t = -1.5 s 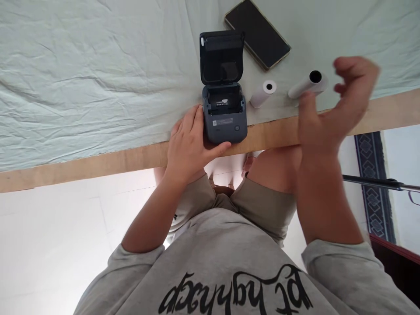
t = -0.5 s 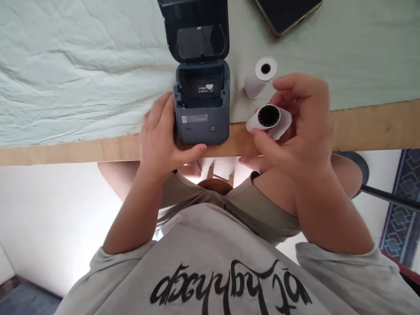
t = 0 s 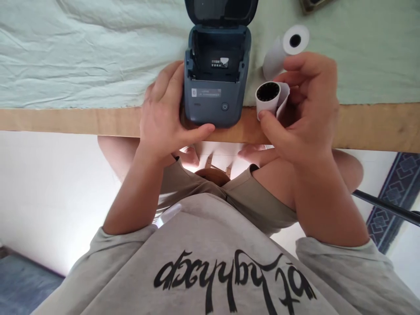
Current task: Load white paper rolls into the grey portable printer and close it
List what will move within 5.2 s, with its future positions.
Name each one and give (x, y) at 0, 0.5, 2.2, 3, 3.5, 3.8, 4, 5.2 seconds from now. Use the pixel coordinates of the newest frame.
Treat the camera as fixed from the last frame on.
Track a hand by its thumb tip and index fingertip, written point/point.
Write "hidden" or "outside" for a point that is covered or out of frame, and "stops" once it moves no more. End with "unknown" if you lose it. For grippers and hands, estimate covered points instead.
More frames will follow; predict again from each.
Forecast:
grey portable printer: (217, 73) (216, 75) (209, 67) (210, 78) (207, 84) (208, 84) (210, 83) (216, 77)
thin white paper roll with wide black core: (270, 100) (271, 103) outside (218, 28) (214, 41) (212, 53) (203, 59) (210, 97)
left hand: (218, 127)/(192, 67) (219, 128)/(194, 66) (173, 47)/(193, 27) (193, 92)/(198, 43) (192, 86)/(197, 46) (194, 90)/(200, 46) (193, 87)/(200, 47) (202, 107)/(206, 44)

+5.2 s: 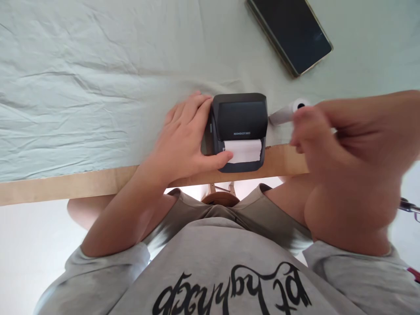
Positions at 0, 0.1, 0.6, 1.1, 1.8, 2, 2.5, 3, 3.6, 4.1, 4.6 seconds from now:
thin white paper roll with wide black core: (243, 151) (243, 151) (243, 151) (243, 151) (243, 151) (243, 151) (243, 151) (243, 151) (239, 128) (241, 126) (399, 56)
left hand: (231, 155)/(226, 104) (232, 153)/(226, 105) (225, 127)/(224, 107) (229, 172)/(214, 119) (237, 180)/(212, 122) (236, 180)/(213, 121) (235, 176)/(217, 119) (231, 169)/(217, 119) (230, 172)/(216, 122) stops
right hand: (276, 119)/(312, 158) (262, 126)/(301, 157) (249, 130)/(289, 155) (249, 127)/(282, 162) (254, 124)/(279, 158) (258, 127)/(271, 152) (249, 134)/(256, 146) (264, 124)/(286, 121) (249, 119)/(244, 116) (249, 127)/(245, 117) (378, 56)/(385, 61)

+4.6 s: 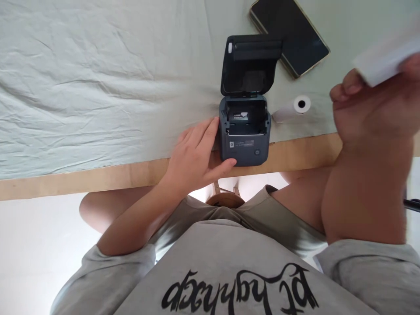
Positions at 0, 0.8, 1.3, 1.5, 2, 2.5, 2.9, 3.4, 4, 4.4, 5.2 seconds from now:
thin white paper roll with wide black core: (390, 53) (343, 91) stops
thick white paper roll with narrow core: (293, 108) (293, 108) (286, 108) (281, 112) (280, 110) (280, 104) (258, 103) (243, 119) (246, 130) (248, 144) (249, 144)
left hand: (236, 161)/(221, 120) (228, 157)/(223, 117) (227, 157)/(223, 116) (230, 157)/(222, 116) (229, 157)/(222, 116) (230, 157)/(224, 117) (231, 158)/(225, 116) (233, 159)/(222, 118) (237, 143)/(227, 104) (235, 147)/(217, 90) (239, 152)/(244, 119)
right hand: (371, 53)/(379, 58) (326, 113)/(356, 78) (277, 123)/(290, 87) (272, 127)/(269, 103) (271, 124)/(269, 94) (272, 118)/(280, 87) (261, 112)/(259, 105) (251, 121)/(247, 128) (270, 134)/(271, 108) (290, 113)/(299, 66) (256, 123)/(244, 101)

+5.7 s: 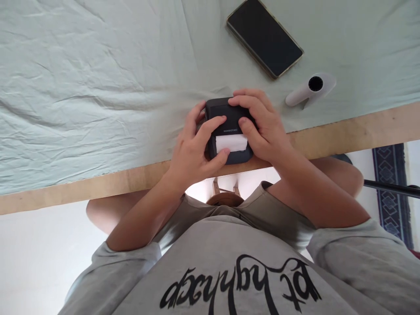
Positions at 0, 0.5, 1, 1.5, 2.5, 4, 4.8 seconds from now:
thick white paper roll with narrow core: (232, 143) (231, 143) (231, 143) (231, 143) (231, 143) (232, 125) (312, 63)
left hand: (227, 150)/(224, 119) (231, 168)/(209, 116) (231, 169)/(212, 120) (232, 168)/(210, 120) (231, 165)/(211, 123) (228, 160)/(215, 132) (209, 161)/(214, 130)
right hand: (240, 121)/(226, 105) (240, 121)/(226, 106) (237, 118)/(239, 108) (240, 116)/(239, 108) (240, 130)/(244, 95) (234, 117)/(233, 111) (307, 77)/(285, 54)

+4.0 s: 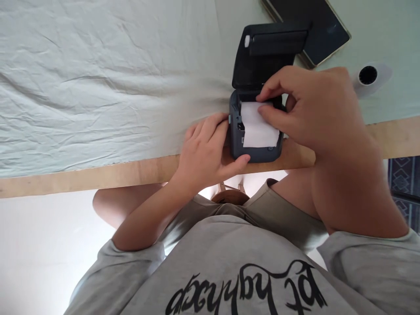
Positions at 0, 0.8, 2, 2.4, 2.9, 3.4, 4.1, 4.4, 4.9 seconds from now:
thin white paper roll with wide black core: (367, 80) (367, 80) (367, 80) (356, 82) (341, 78) (281, 93) (263, 110) (265, 120) (261, 125)
thick white paper roll with narrow core: (259, 118) (398, 40) (312, 77) stops
left hand: (252, 157)/(236, 125) (241, 157)/(236, 123) (244, 153)/(236, 122) (244, 150)/(233, 121) (246, 151)/(232, 121) (245, 151)/(233, 120) (234, 135)/(234, 116) (255, 123)/(237, 92) (253, 139)/(237, 82)
right hand: (262, 109)/(261, 101) (395, 55)/(347, 29) unknown

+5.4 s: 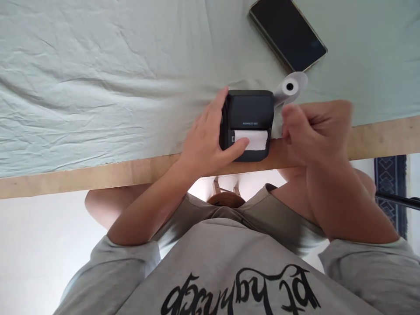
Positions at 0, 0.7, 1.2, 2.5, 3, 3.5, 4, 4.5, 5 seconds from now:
thin white paper roll with wide black core: (251, 140) (250, 140) (250, 140) (250, 140) (246, 123) (407, 47) (342, 76) (345, 78) (345, 78)
left hand: (246, 139)/(230, 93) (238, 117)/(230, 96) (242, 164)/(222, 111) (234, 143)/(222, 118) (231, 141)/(226, 118) stops
right hand: (279, 107)/(292, 144) (252, 122)/(283, 140) (252, 121)/(280, 140) (264, 95)/(274, 105) (251, 119)/(246, 115) outside/(352, 46) (314, 81)/(333, 79) (330, 89)/(369, 43) (274, 112)/(280, 76)

